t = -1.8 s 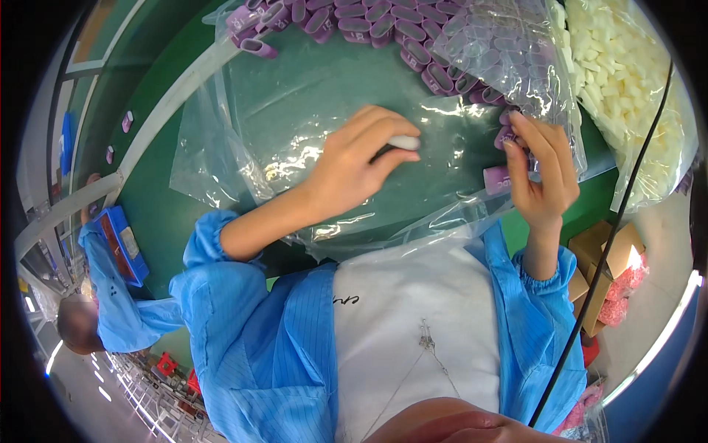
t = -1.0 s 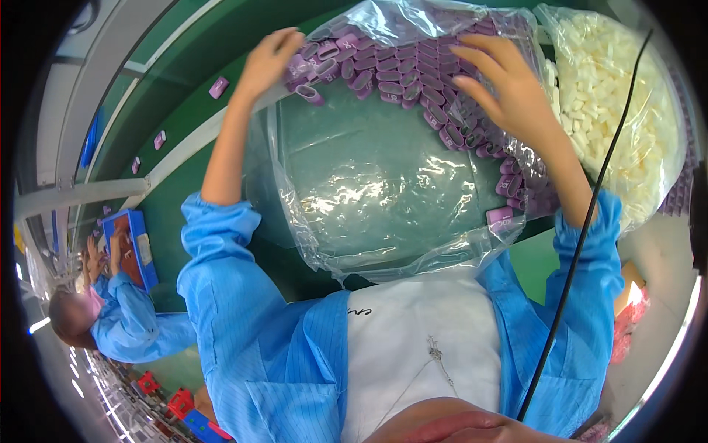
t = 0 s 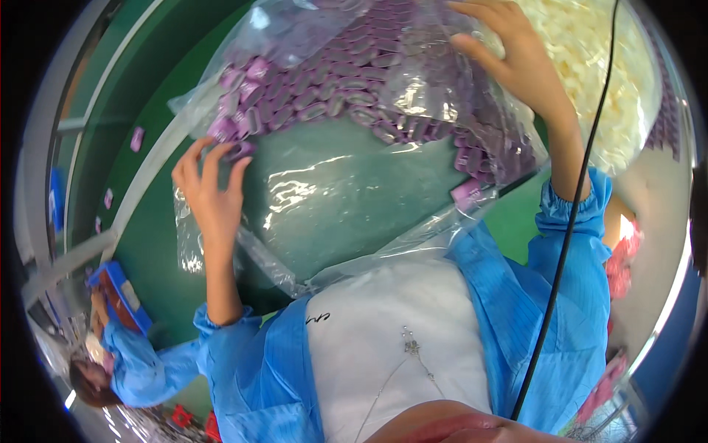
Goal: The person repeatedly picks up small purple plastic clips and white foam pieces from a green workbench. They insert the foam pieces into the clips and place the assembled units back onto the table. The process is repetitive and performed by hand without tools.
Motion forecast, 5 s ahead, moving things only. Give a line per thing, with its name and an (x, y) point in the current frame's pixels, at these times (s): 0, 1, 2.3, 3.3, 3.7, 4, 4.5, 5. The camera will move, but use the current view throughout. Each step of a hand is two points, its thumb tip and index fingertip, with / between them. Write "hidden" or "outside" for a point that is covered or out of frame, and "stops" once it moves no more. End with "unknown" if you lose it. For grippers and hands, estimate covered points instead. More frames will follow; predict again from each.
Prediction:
purple plastic clip: (239, 151) (359, 175) (355, 182) (156, 119) (132, 176) stops
purple plastic clip: hidden (229, 127) (229, 127) (229, 127) (225, 134) (306, 169) (352, 180) (346, 180)
white foam piece: hidden hidden hidden hidden hidden (490, 90) (362, 178) (362, 179)
left hand: (240, 159)/(224, 147) (365, 185)/(370, 160) (372, 188)/(377, 166) (174, 115)/(174, 97) (226, 143)/(231, 116) (327, 185)/(315, 157) (371, 187)/(370, 164) (369, 189)/(367, 164)
right hand: (463, 42)/(461, 7) (385, 177)/(381, 168) (401, 185)/(386, 171) (539, 63)/(539, 51) (543, 63)/(542, 54) (486, 100)/(493, 88) (377, 187)/(366, 175) (377, 187)/(371, 171)

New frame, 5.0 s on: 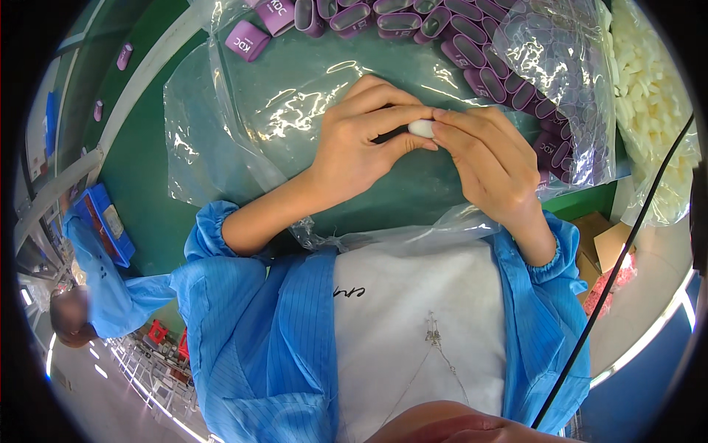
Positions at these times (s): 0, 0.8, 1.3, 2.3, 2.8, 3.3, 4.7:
purple plastic clip: (412, 130) (150, 31) (88, 112) stops
purple plastic clip: (247, 40) (247, 40) (253, 48) (395, 142) (398, 144) (401, 145) (114, 63)
left hand: (422, 141)/(431, 112) (149, 31)/(152, 4) (236, 58)/(255, 22) (413, 144)/(418, 121) unknown
right hand: (439, 144)/(442, 125) (630, 115)/(630, 99) (618, 76)/(622, 71) (421, 151)/(416, 142) (439, 160)/(427, 138) (434, 167)/(415, 138) (583, 65)/(590, 49)

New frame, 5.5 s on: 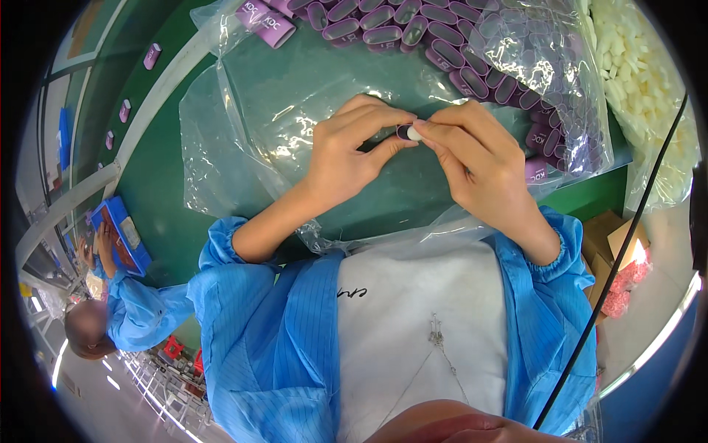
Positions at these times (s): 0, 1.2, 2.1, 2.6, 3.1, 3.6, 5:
purple plastic clip: (405, 132) (407, 138) (198, 48) (147, 87) (116, 119) stops
white foam piece: (415, 133) (412, 135) (201, 39) hidden hidden hidden hidden
purple plastic clip: hidden hidden (477, 98) (477, 98) (453, 105) (415, 117) (416, 121)
white foam piece: hidden hidden hidden hidden hidden (443, 113) (425, 120)
left hand: (407, 140)/(410, 117) (414, 143)/(414, 124) (193, 52)/(189, 26) (182, 12)/(183, 4) (457, 120)/(440, 94) (421, 130)/(427, 101) (423, 133)/(423, 107)
right hand: (431, 145)/(425, 130) (417, 135)/(424, 124) (610, 124)/(590, 105) (602, 77)/(601, 66) (603, 67)/(605, 57) (455, 129)/(453, 111) (438, 135)/(439, 120)

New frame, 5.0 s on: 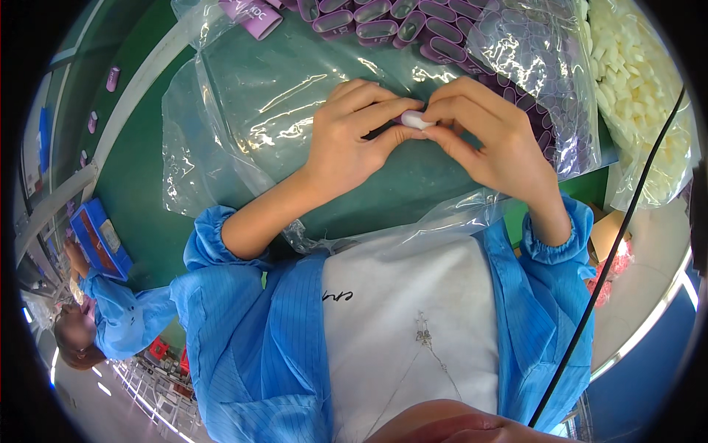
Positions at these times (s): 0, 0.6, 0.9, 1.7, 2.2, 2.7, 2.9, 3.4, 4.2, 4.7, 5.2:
purple plastic clip: (407, 120) (413, 111) (412, 113) (392, 116) (399, 120) (399, 123) (397, 120) (137, 35) (113, 64) stops
white foam piece: (417, 120) (442, 113) (444, 109) (403, 110) (411, 115) (412, 120) (407, 117) hidden hidden hidden hidden
purple plastic clip: (261, 20) (261, 20) (261, 20) (261, 20) (261, 20) (261, 20) (261, 20) (261, 20) (270, 46) (416, 131) (416, 133)
white foam piece: hidden hidden hidden hidden hidden hidden hidden hidden (579, 80) (435, 124) (433, 103)
left hand: (413, 131)/(414, 105) (412, 122)/(408, 95) (413, 123)/(409, 96) (410, 125)/(409, 102) (415, 128)/(415, 104) (413, 129)/(413, 105) (411, 130)/(413, 104) (128, 35)/(125, 22) (289, 40)/(268, 26) (417, 144)/(418, 117) (415, 145)/(417, 119)
right hand: (430, 134)/(433, 120) (453, 132)/(457, 122) (450, 124)/(453, 111) (423, 133)/(414, 110) (433, 133)/(427, 110) (425, 144)/(410, 112) (431, 138)/(419, 107) (612, 53)/(617, 48) (566, 95)/(570, 82) (450, 141)/(450, 128) (461, 125)/(467, 114)

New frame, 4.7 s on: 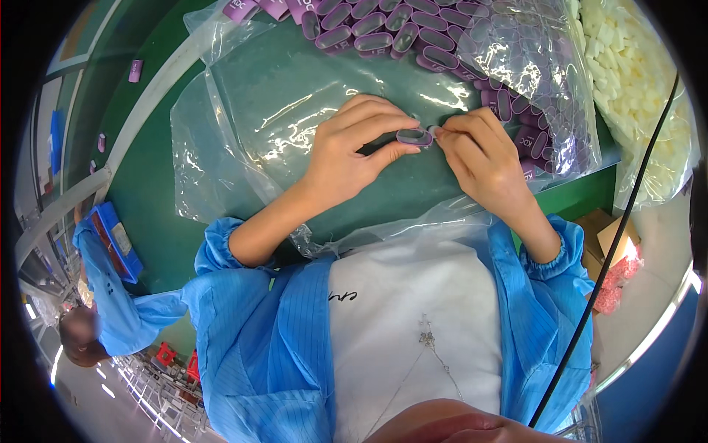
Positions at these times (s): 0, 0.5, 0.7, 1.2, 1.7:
white foam piece: (434, 131) (428, 109) (436, 108) (405, 145) (409, 134)
right hand: (449, 147)/(447, 133) (456, 130)/(460, 118) (451, 121)/(451, 106) (427, 152)/(422, 138) (429, 153)/(419, 131)

